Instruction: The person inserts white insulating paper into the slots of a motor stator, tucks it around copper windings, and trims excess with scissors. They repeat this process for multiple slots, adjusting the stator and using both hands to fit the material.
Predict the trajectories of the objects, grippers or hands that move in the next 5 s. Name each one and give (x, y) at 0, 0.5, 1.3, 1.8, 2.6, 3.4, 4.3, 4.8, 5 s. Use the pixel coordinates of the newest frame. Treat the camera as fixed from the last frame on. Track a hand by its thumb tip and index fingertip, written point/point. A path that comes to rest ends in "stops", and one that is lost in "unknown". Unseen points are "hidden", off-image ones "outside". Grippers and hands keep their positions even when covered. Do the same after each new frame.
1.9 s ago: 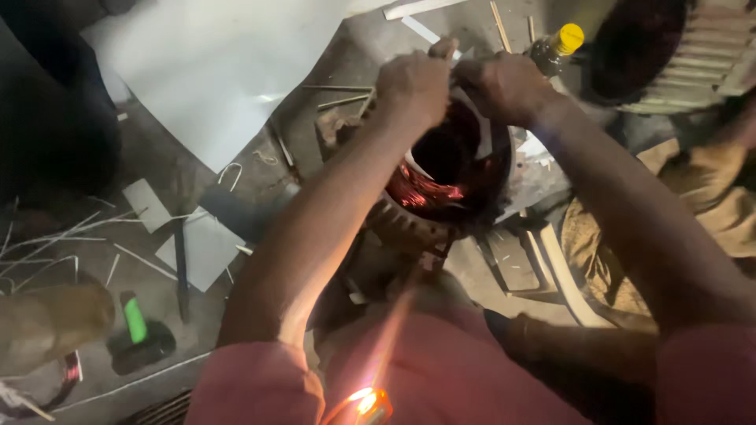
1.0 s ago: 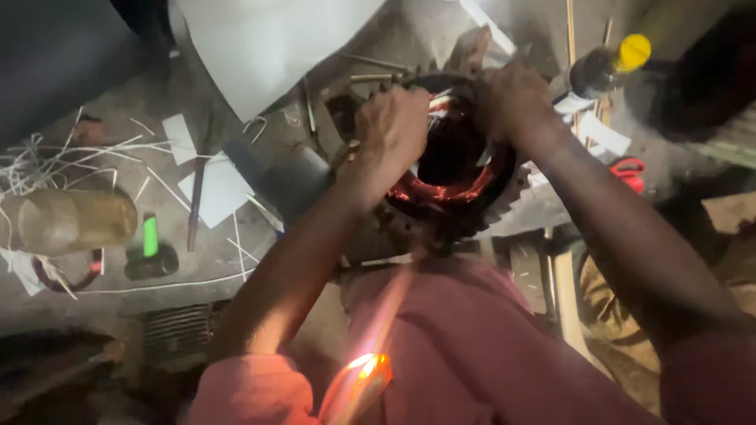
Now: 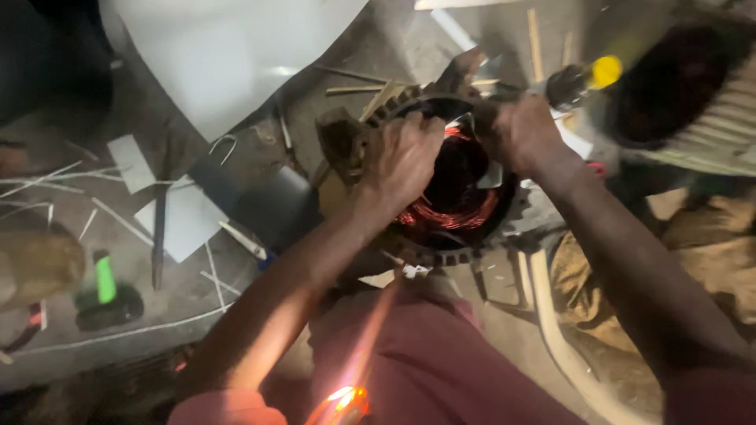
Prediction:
white insulating paper strip: (467, 123) (473, 120) (481, 116) (468, 134) (437, 137) (467, 122) (489, 122) (470, 135) (472, 134)
left hand: (424, 132)/(433, 119) (424, 133)/(431, 131) (430, 126)/(433, 128) (424, 138)/(426, 136) (399, 159)/(409, 138) (418, 133)/(427, 128) (473, 88)/(488, 67) (475, 124)/(489, 124) (472, 120)/(491, 116)
right hand: (478, 131)/(491, 125) (497, 142)/(507, 143) (510, 138)/(510, 129) (481, 136)/(448, 115) (447, 131)/(425, 123) (500, 148)/(506, 159) (505, 154)/(515, 150) (491, 164)/(508, 178) (500, 156)/(526, 165)

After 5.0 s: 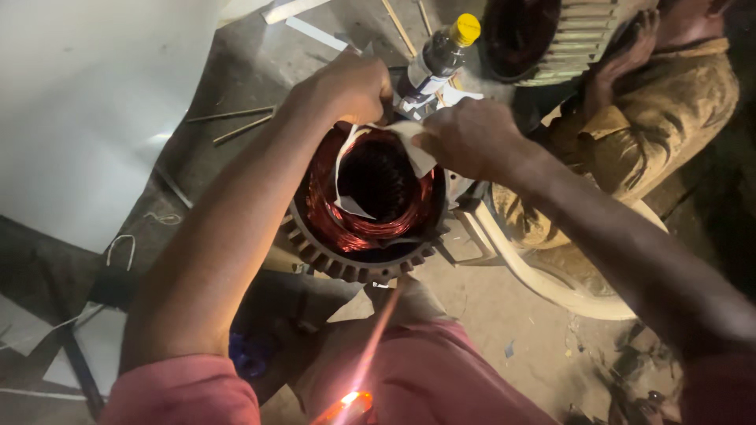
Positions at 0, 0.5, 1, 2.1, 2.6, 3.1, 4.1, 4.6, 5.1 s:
white insulating paper strip: (378, 130) (369, 191) (345, 217) (397, 160) (380, 208) (432, 216) (483, 224) (513, 136) (469, 124)
left hand: (372, 116)/(387, 105) (364, 121)/(360, 130) (393, 114)/(390, 123) (298, 172)/(301, 190) (341, 113)/(356, 100) (407, 114)/(394, 118) (307, 164)/(297, 148) (301, 186)/(288, 179) (286, 217)/(269, 208)
right hand: (414, 140)/(440, 139) (396, 135)/(413, 126) (416, 143)/(405, 126) (306, 158)/(284, 161) (379, 154)/(381, 149) (407, 128)/(412, 110) (480, 264)/(482, 274) (457, 207)/(463, 207) (447, 180)/(447, 177)

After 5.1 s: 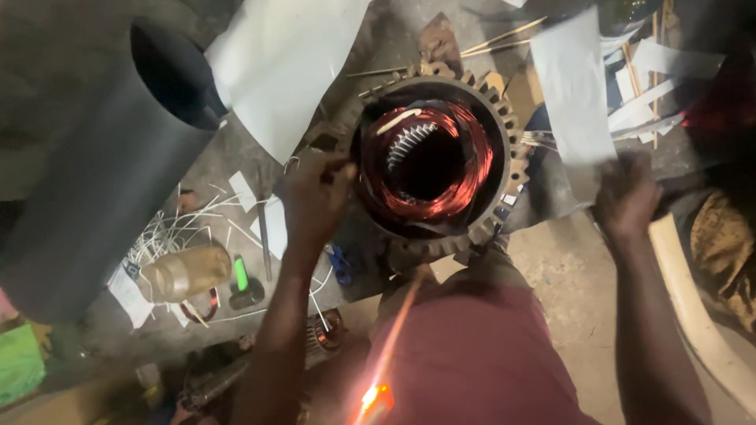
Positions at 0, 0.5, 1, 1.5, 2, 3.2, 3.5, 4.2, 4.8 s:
motor stator with copper windings: (430, 158) (430, 158) (430, 158) (430, 158) (430, 158) (465, 185) (464, 200) (441, 190) (452, 181)
white insulating paper strip: (575, 97) (465, 74) (465, 74) (465, 74) hidden hidden hidden (565, 232) (644, 133)
left hand: (354, 166)/(345, 155) (388, 159)/(424, 67) (383, 159)/(352, 77) (406, 214)/(378, 120) (369, 127)/(347, 80) (352, 113)/(341, 104) (402, 52)/(406, 43) (283, 199)/(296, 199) (344, 235)/(308, 194)
right hand: (609, 165)/(614, 161) (555, 136)/(581, 106) (401, 177)/(402, 82) (399, 175)/(389, 110) (405, 113)/(428, 31) (558, 128)/(546, 93) (562, 214)/(584, 187) (541, 221)/(565, 218) (601, 145)/(602, 136)

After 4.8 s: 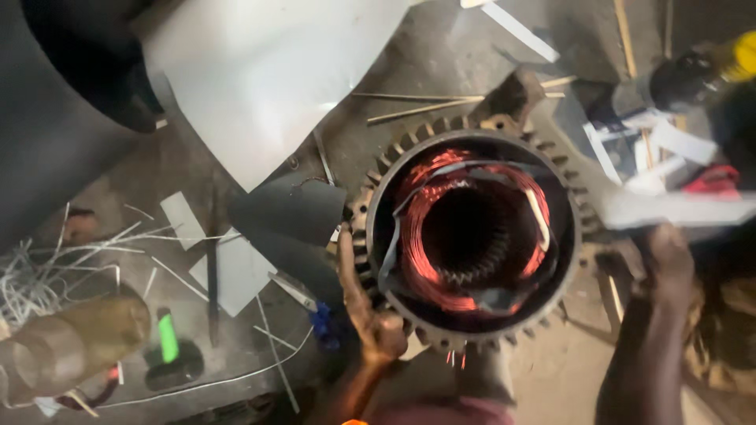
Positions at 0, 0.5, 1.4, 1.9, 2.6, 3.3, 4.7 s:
motor stator with copper windings: (472, 234) (491, 211) (504, 193) (494, 194) (502, 217) (517, 235) (508, 189)
white insulating paper strip: (673, 209) (574, 332) (263, 241) (431, 234) (256, 305) (338, 282) (482, 91)
left hand: (394, 317)/(340, 256) (431, 133)/(452, 99) (226, 204)/(276, 205) (407, 210)/(410, 203) (224, 337)/(219, 315) (329, 274)/(320, 254) (470, 106)/(450, 100)
right hand: (645, 218)/(635, 206) (620, 277)/(613, 269) (625, 111)/(611, 78) (551, 103)/(533, 87) (690, 213)/(649, 202) (694, 231)/(655, 234) (493, 100)/(496, 78)

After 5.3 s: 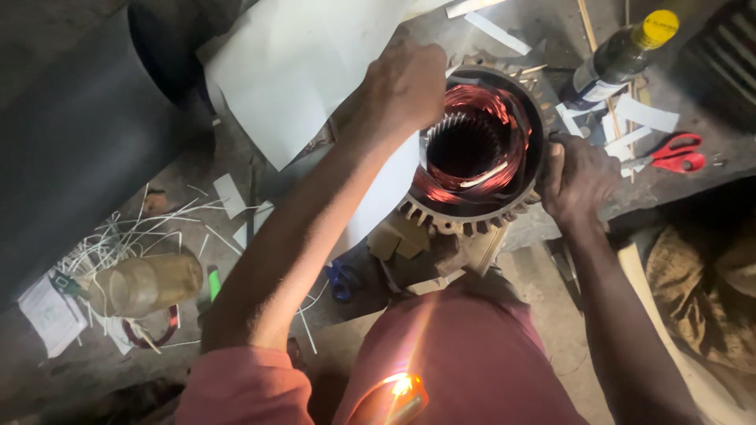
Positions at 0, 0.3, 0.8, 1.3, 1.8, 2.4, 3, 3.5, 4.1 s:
white insulating paper strip: (387, 189) (391, 195) (390, 198) (386, 197) (388, 194) (384, 195) (384, 167) (451, 189) (471, 158)
left hand: (423, 80)/(431, 72) (430, 77)/(436, 74) (421, 92)/(423, 80) (422, 100)/(421, 88) (423, 98)/(423, 86) (420, 97)/(423, 84) (405, 123)/(402, 109) (423, 124)/(414, 123) (426, 101)/(428, 102)
right hand: (553, 145)/(552, 142) (551, 147)/(550, 142) (541, 150)/(542, 145) (536, 153)/(538, 147) (538, 153)/(540, 150) (539, 154)/(539, 151) (536, 137)/(552, 114) (425, 111)/(416, 90) (448, 100)/(455, 85)

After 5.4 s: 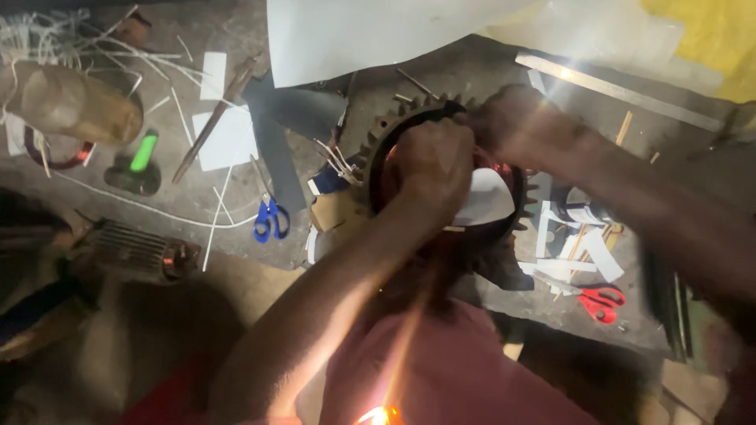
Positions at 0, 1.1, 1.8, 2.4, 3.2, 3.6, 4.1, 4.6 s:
white insulating paper strip: (484, 196) (478, 206) (459, 220) (450, 208) (465, 199) (456, 201) (454, 209) (469, 221)
left hand: (445, 164)/(449, 155) (473, 155)/(476, 154) (456, 140)/(459, 146) (483, 134)/(478, 132) (475, 125)/(475, 127) (500, 135)/(499, 136) (510, 144)/(505, 149) (517, 153)/(515, 157)
right hand: (474, 135)/(458, 119) (500, 148)/(493, 118) (491, 137)/(481, 114) (485, 152)/(507, 135) (504, 145)/(510, 128) (522, 152)/(530, 153) (529, 173)/(547, 182) (545, 190)/(553, 207)

